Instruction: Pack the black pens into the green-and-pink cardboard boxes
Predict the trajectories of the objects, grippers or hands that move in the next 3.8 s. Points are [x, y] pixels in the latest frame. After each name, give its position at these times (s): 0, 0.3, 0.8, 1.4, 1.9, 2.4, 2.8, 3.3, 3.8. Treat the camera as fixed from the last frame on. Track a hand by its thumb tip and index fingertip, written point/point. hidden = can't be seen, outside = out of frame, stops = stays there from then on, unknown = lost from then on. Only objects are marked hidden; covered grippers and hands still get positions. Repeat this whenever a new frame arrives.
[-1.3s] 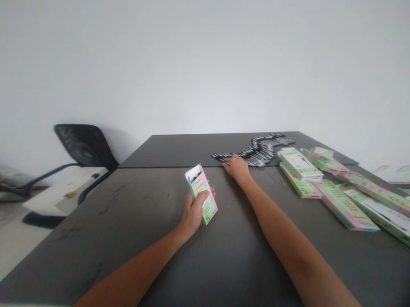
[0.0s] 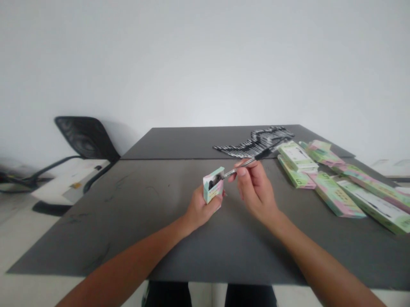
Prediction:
green-and-pink cardboard pen box: [214, 188] [219, 189] [218, 190] [220, 204] [223, 206] [227, 202] [228, 201] [225, 208] [218, 192]
black pen: [256, 159] [253, 163] [237, 170] [222, 179] [227, 188] [233, 191] [234, 193] hidden hidden
left hand: [222, 195]/[224, 193] [225, 200]/[228, 192] [227, 201]/[227, 197] [231, 208]/[232, 203] [236, 213]/[236, 207] [238, 219]/[239, 214] [237, 221]/[239, 213] [237, 216]/[237, 210] [223, 206]/[225, 192]
right hand: [239, 171]/[235, 167] [235, 177]/[233, 174] [226, 181]/[227, 182] [226, 183]/[222, 170] [231, 184]/[233, 161] [235, 184]/[232, 173] [235, 186]/[235, 178] [233, 188]/[231, 186] [275, 181]/[258, 160]

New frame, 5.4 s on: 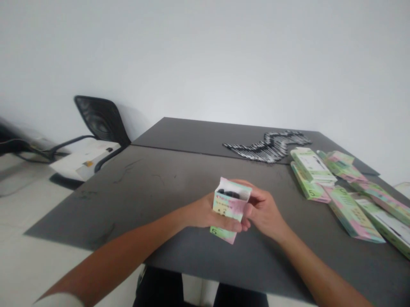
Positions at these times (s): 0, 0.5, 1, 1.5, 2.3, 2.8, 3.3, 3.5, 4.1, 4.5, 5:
green-and-pink cardboard pen box: [229, 211] [238, 224] [238, 214] [203, 175] [204, 168] [207, 171] [220, 186] [221, 189] [222, 202] [225, 205] [230, 201]
black pen: hidden hidden hidden hidden [233, 148] [238, 151] [266, 165] [266, 174] [242, 169] [234, 177] [241, 186]
right hand: [238, 212]/[224, 188] [236, 268]/[220, 211] [243, 258]/[222, 198] [247, 158]/[248, 154] [234, 151]/[238, 152] [242, 163]/[235, 161] [246, 176]/[243, 171] [239, 184]/[235, 177] [233, 183]/[228, 174] [234, 185]/[231, 170] [232, 189]/[241, 164]

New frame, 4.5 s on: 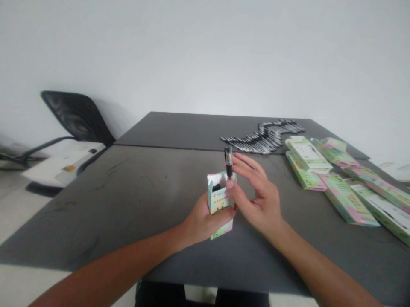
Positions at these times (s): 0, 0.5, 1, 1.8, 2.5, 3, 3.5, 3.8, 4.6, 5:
green-and-pink cardboard pen box: [221, 205] [227, 200] [226, 201] [229, 200] [230, 208] [216, 197] [210, 196] [202, 181] [186, 161] [191, 165]
black pen: [229, 175] [238, 187] [240, 188] [243, 190] hidden hidden hidden hidden hidden hidden
left hand: [238, 210]/[234, 205] [239, 217]/[237, 213] [241, 219]/[238, 211] [234, 217]/[237, 206] [232, 216]/[233, 194] [231, 210]/[226, 188] [219, 196]/[215, 178] [212, 184]/[205, 168] [193, 161]/[196, 161] [197, 163]/[202, 160]
right hand: [230, 183]/[226, 167] [228, 190]/[237, 161] [243, 181]/[243, 151] [248, 177]/[253, 164] [242, 192]/[252, 199] [231, 205]/[234, 203] [277, 179]/[266, 154] [253, 158]/[254, 151] [235, 148]/[237, 145] [235, 150]/[238, 146]

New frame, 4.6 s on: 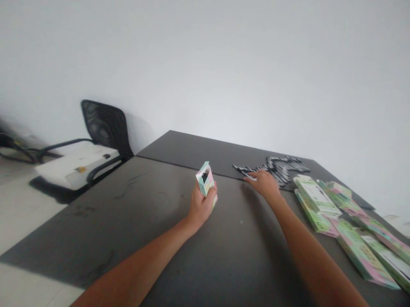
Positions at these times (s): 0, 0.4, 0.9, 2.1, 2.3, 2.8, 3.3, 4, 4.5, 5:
green-and-pink cardboard pen box: [207, 185] [211, 190] [231, 204] [247, 229] [245, 224] [244, 226] [231, 206] [238, 211] [239, 214] [243, 222]
black pen: hidden hidden hidden [251, 179] [250, 178] [245, 177] [286, 175] [297, 202] [289, 202] [294, 212]
left hand: [214, 187]/[215, 186] [218, 189]/[222, 186] [247, 209]/[244, 200] [262, 248]/[263, 237] [260, 244]/[261, 234] [260, 245]/[258, 236] [251, 217]/[244, 207] [249, 222]/[248, 209] [255, 229]/[251, 210] [258, 237]/[252, 223]
right hand: [246, 177]/[248, 175] [246, 179]/[249, 175] [256, 179]/[255, 175] [250, 181]/[251, 178] [249, 181]/[250, 176] [245, 179]/[249, 179] [274, 179]/[268, 184] [263, 211]/[260, 207] [261, 209]/[262, 210] [263, 214]/[275, 226]

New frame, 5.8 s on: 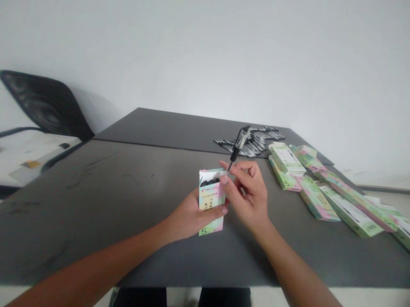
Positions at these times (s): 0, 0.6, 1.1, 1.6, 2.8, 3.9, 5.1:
green-and-pink cardboard pen box: [212, 203] [213, 205] [214, 207] [215, 208] [218, 204] [211, 193] [217, 202]
black pen: [233, 159] [236, 159] [239, 164] [248, 167] [240, 182] [233, 190] [236, 204]
left hand: [232, 209]/[228, 198] [230, 211]/[225, 202] [233, 216]/[228, 206] [232, 217]/[228, 208] [230, 216]/[226, 205] [214, 197]/[215, 183] [229, 215]/[228, 200]
right hand: [225, 180]/[222, 167] [227, 178]/[241, 146] [231, 180]/[254, 139] [234, 172]/[267, 132] [253, 166]/[249, 153] [243, 191]/[249, 185] [241, 201]/[242, 190]

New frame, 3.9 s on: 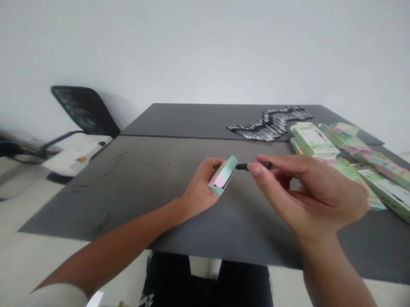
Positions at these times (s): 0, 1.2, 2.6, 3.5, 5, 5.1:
green-and-pink cardboard pen box: [222, 176] [228, 184] [224, 173] [221, 199] [217, 190] [216, 190]
black pen: [240, 167] [242, 180] hidden hidden hidden hidden
left hand: [226, 180]/[226, 166] [240, 196]/[239, 182] [234, 187]/[232, 170] [245, 217]/[240, 210] [215, 178]/[212, 165] [216, 179]/[210, 165]
right hand: [251, 168]/[257, 161] [249, 178]/[246, 164] [248, 172]/[250, 163] [227, 183]/[227, 157] [227, 180]/[234, 163] [226, 180]/[230, 165]

